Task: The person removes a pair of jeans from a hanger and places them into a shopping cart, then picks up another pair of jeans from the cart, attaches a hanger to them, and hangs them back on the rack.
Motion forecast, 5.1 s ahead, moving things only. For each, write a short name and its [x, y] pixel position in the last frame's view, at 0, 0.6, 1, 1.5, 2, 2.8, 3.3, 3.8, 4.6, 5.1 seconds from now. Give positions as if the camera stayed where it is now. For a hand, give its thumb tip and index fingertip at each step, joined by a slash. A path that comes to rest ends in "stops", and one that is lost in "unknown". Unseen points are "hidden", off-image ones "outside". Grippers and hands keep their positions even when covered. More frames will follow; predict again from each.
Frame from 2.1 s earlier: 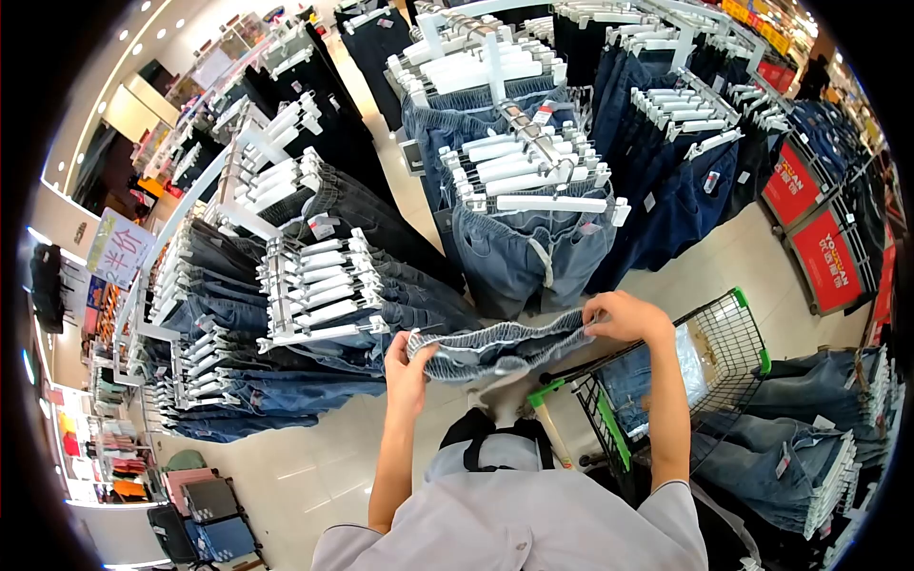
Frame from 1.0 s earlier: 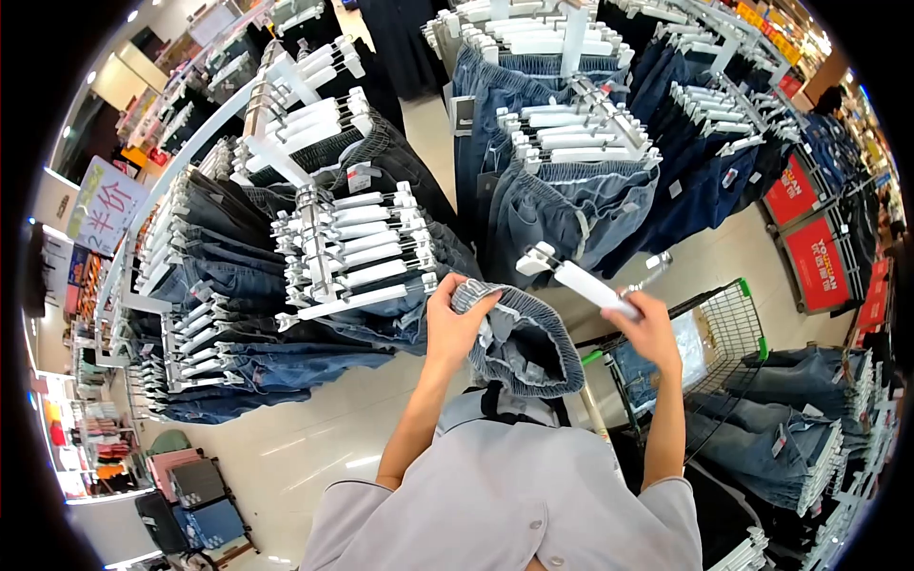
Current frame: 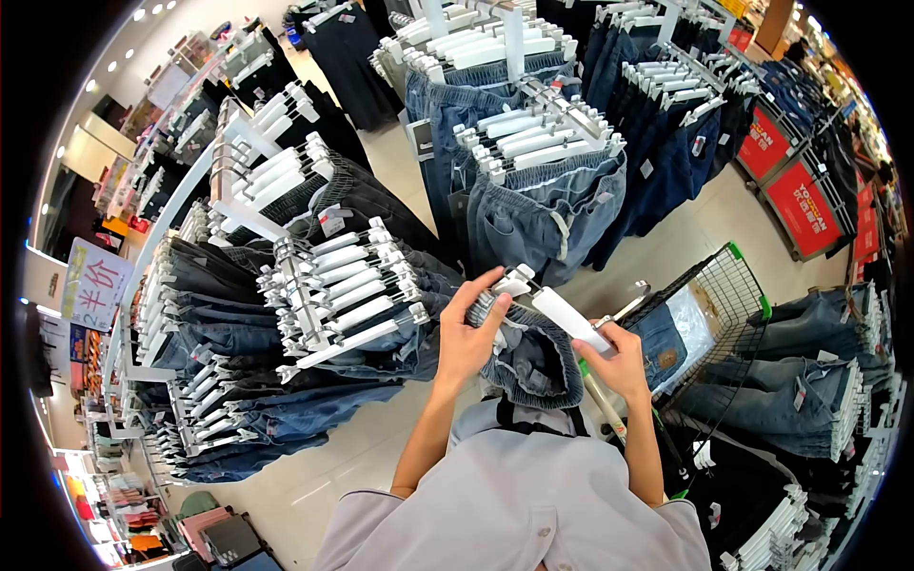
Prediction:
gray-blue drawstring jeans: [531, 357] [530, 349] [532, 358] [547, 365] [541, 367] [550, 370] [552, 354] [519, 325] [524, 333] [533, 344]
white clip hanger: [568, 318] [566, 317] [566, 319] [557, 305] [552, 296] [551, 298] [573, 296] [564, 273] [528, 266] [521, 292]
left hand: [508, 293]/[497, 273] [506, 286]/[499, 282] [512, 294]/[505, 285] [531, 298]/[524, 289] [523, 293]/[518, 284] [535, 300]/[530, 290] [523, 296]/[513, 288] [464, 273]/[466, 268] [407, 291]/[418, 277] [447, 312]/[441, 310]
right hand: [578, 339]/[587, 323] [576, 333]/[588, 320] [583, 341]/[591, 331] [545, 297]/[543, 280] [560, 293]/[564, 285] [541, 301]/[555, 288] [587, 311]/[594, 304] [576, 316]/[588, 303] [630, 293]/[630, 287] [577, 302]/[582, 289]

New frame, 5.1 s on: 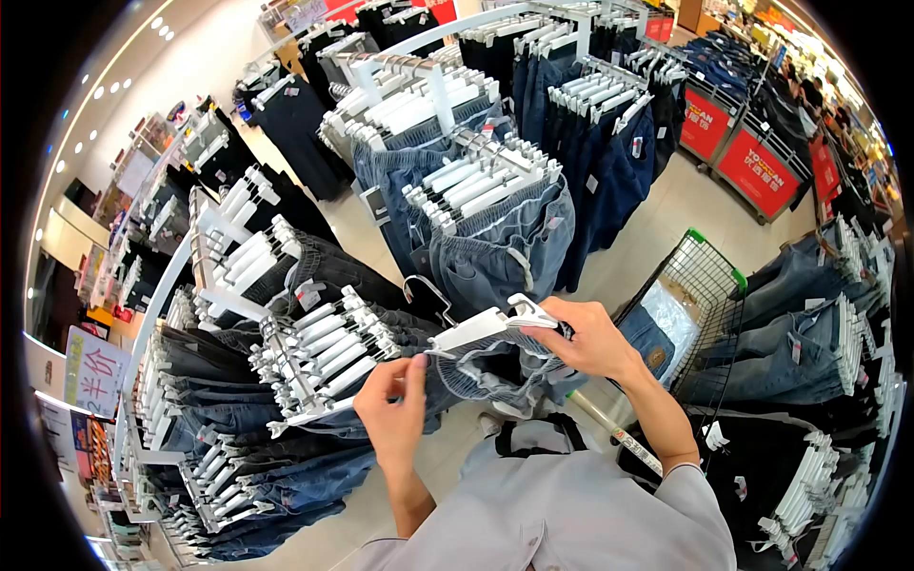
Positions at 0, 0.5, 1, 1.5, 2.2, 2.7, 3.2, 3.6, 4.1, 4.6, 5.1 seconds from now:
gray-blue drawstring jeans: [500, 371] [525, 389] [535, 386] [546, 385] [557, 385] [552, 330] [548, 280] [528, 274] [521, 277] stops
white clip hanger: [478, 328] [504, 346] [505, 347] [517, 359] [493, 384] [540, 278] [552, 219] [530, 214] [525, 215] [518, 221] [518, 221]
shopping cart with green corners: [674, 317] [674, 317] [674, 317] [674, 317] [674, 317] [674, 317] [674, 317] [674, 317] [674, 317] [674, 317] [663, 353]
left hand: [420, 359]/[414, 359] [527, 344]/[522, 311] [530, 341]/[523, 317] [559, 360]/[557, 336] [583, 352]/[572, 321] [467, 300]/[447, 292] [486, 244]/[483, 242] [480, 243]/[478, 245] [492, 252]/[483, 250] [505, 289]/[480, 280] [490, 496]/[479, 493]
right hand: [530, 326]/[533, 314] [535, 347]/[530, 333] [572, 358]/[563, 336] [595, 341]/[583, 322] [568, 352]/[560, 330] [600, 269]/[601, 259] [608, 208]/[607, 197] [574, 198]/[573, 192] [545, 167]/[543, 145] [516, 179]/[524, 162] [617, 425]/[627, 426]

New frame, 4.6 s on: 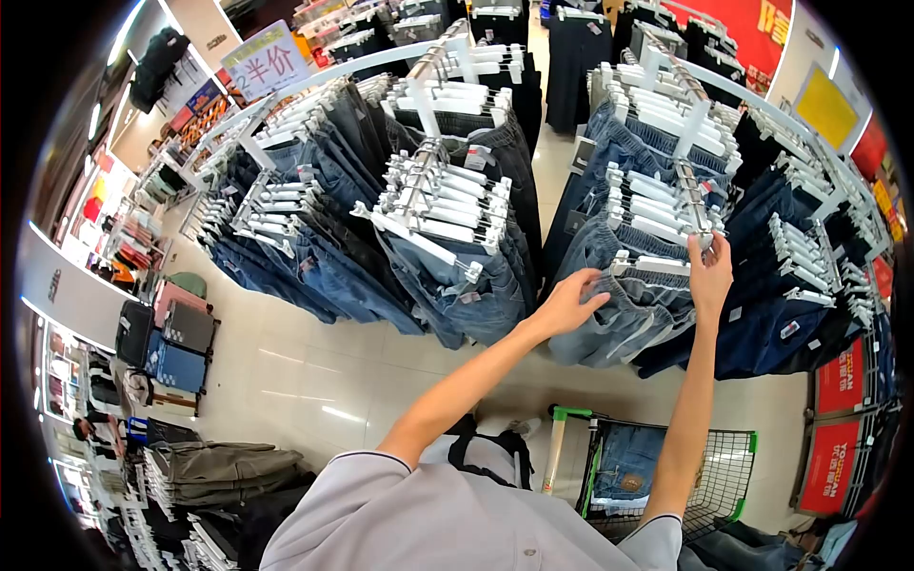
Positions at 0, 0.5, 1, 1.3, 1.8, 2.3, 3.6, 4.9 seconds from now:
shopping cart with green corners: [660, 468] [640, 478] [611, 497] [596, 499] [547, 481] [481, 463] [417, 447] [521, 468]
blue jeans with brown patch: [626, 461] [626, 461] [626, 461] [626, 461] [626, 461] [626, 461] [461, 437] [330, 373]
left hand: [606, 292]/[598, 270] [426, 415]/[423, 406] [348, 425]/[356, 418] [328, 433]/[336, 428] [322, 407]/[330, 407] [316, 362]/[326, 359] [310, 411]/[315, 402] [256, 315]/[276, 319]
right hand: [690, 232]/[707, 230] [554, 480]/[558, 490] [534, 478]/[538, 488] [510, 479]/[515, 491] [459, 467]/[473, 478] [374, 443]/[385, 454] [433, 446]/[429, 447] [247, 409]/[247, 432]

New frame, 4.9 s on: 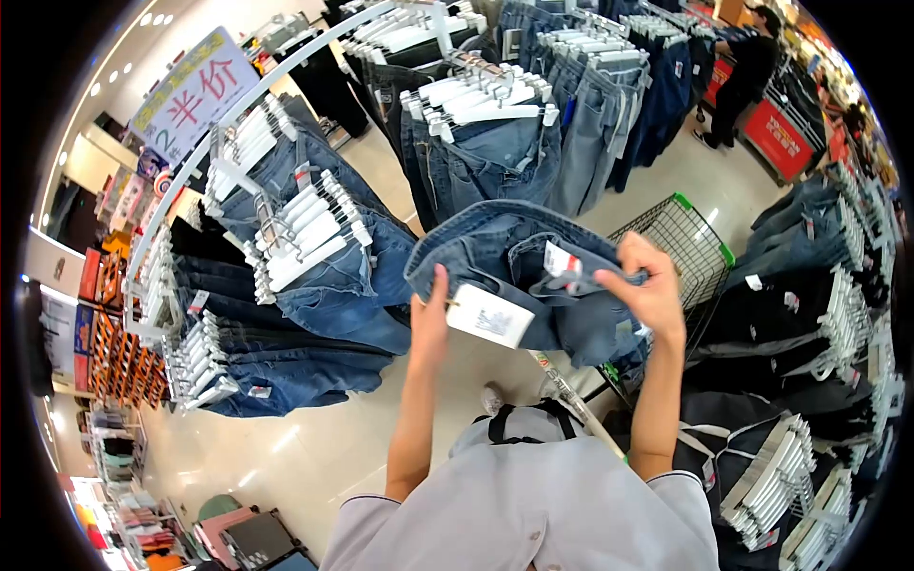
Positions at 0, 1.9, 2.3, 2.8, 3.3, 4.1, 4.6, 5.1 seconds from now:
blue jeans with brown patch: [528, 278] [515, 433] [566, 373] [561, 308] stops
white clip hanger: [497, 113] [497, 113] [497, 113] [497, 113] [493, 114] [494, 114] [517, 289] [539, 338]
left hand: [435, 264]/[447, 265] [335, 325]/[331, 315] [520, 287]/[494, 297] [443, 273]/[453, 283] [469, 372]/[467, 377] [464, 338]/[462, 337] [481, 275]/[495, 265] [526, 298]/[541, 314]
right hand: [598, 275]/[638, 273] outside [643, 388]/[651, 400] [649, 318]/[654, 317] [527, 114]/[532, 95] [521, 125]/[526, 110] [536, 305]/[542, 285] [606, 299]/[600, 309]

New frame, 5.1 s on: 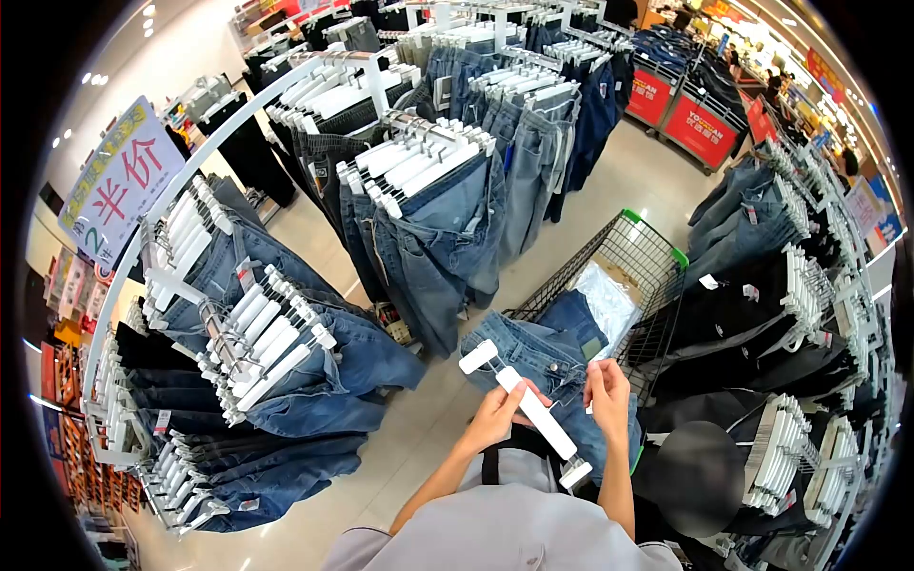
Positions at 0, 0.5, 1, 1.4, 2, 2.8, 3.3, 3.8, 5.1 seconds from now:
white clip hanger: [536, 411] [549, 414] [567, 419] [566, 417] [581, 397] [596, 350] [575, 328] [561, 332] [564, 333]
left hand: [519, 381]/[535, 390] [562, 421]/[564, 404] [583, 425]/[583, 411] [580, 416]/[583, 407] [596, 397]/[596, 389] [589, 363]/[584, 358] [504, 311]/[493, 307] [500, 306]/[498, 306] [521, 311]/[514, 308]
right hand: [595, 362]/[590, 371] [602, 357]/[595, 377] [623, 370]/[614, 388] [622, 365]/[613, 381] [614, 340]/[618, 333] [569, 300]/[563, 309] [541, 284]/[541, 295] [528, 292]/[528, 299] [534, 295]/[533, 302]

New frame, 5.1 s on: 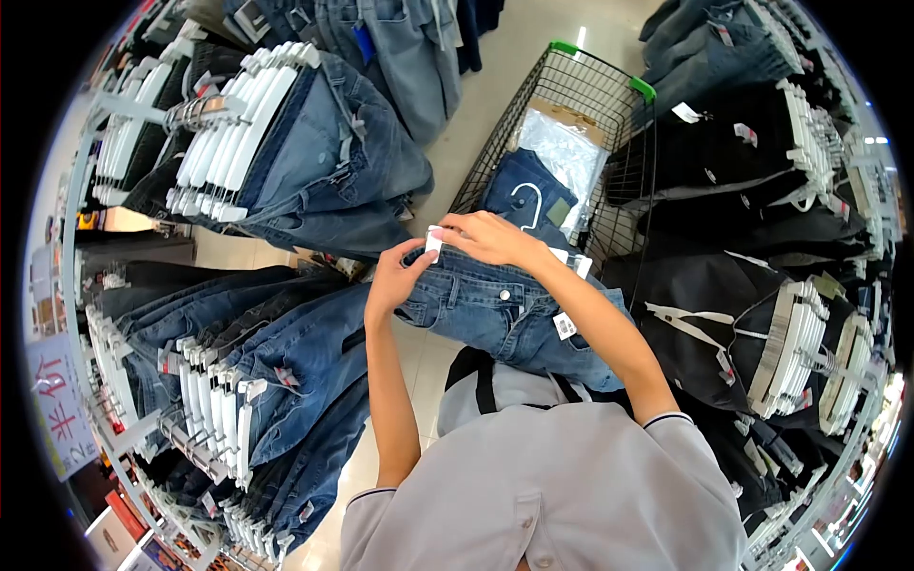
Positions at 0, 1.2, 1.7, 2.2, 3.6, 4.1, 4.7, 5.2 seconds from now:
blue jeans with brown patch: [507, 307] [521, 316] [521, 318] [519, 315] [519, 320] [521, 319] [519, 315] [524, 308]
left hand: [435, 249]/[429, 242] [436, 232]/[428, 218] [576, 276]/[575, 272] [575, 272]/[573, 270] [572, 272]/[571, 269] [574, 269]/[572, 264] [575, 268]/[570, 261] [431, 256]/[406, 243]
right hand: [441, 231]/[449, 229] [572, 252]/[570, 254] [585, 237]/[585, 249] [581, 233]/[585, 249] [577, 231]/[581, 249] [578, 231]/[584, 250] [581, 252]/[589, 262] [588, 260]/[597, 270]

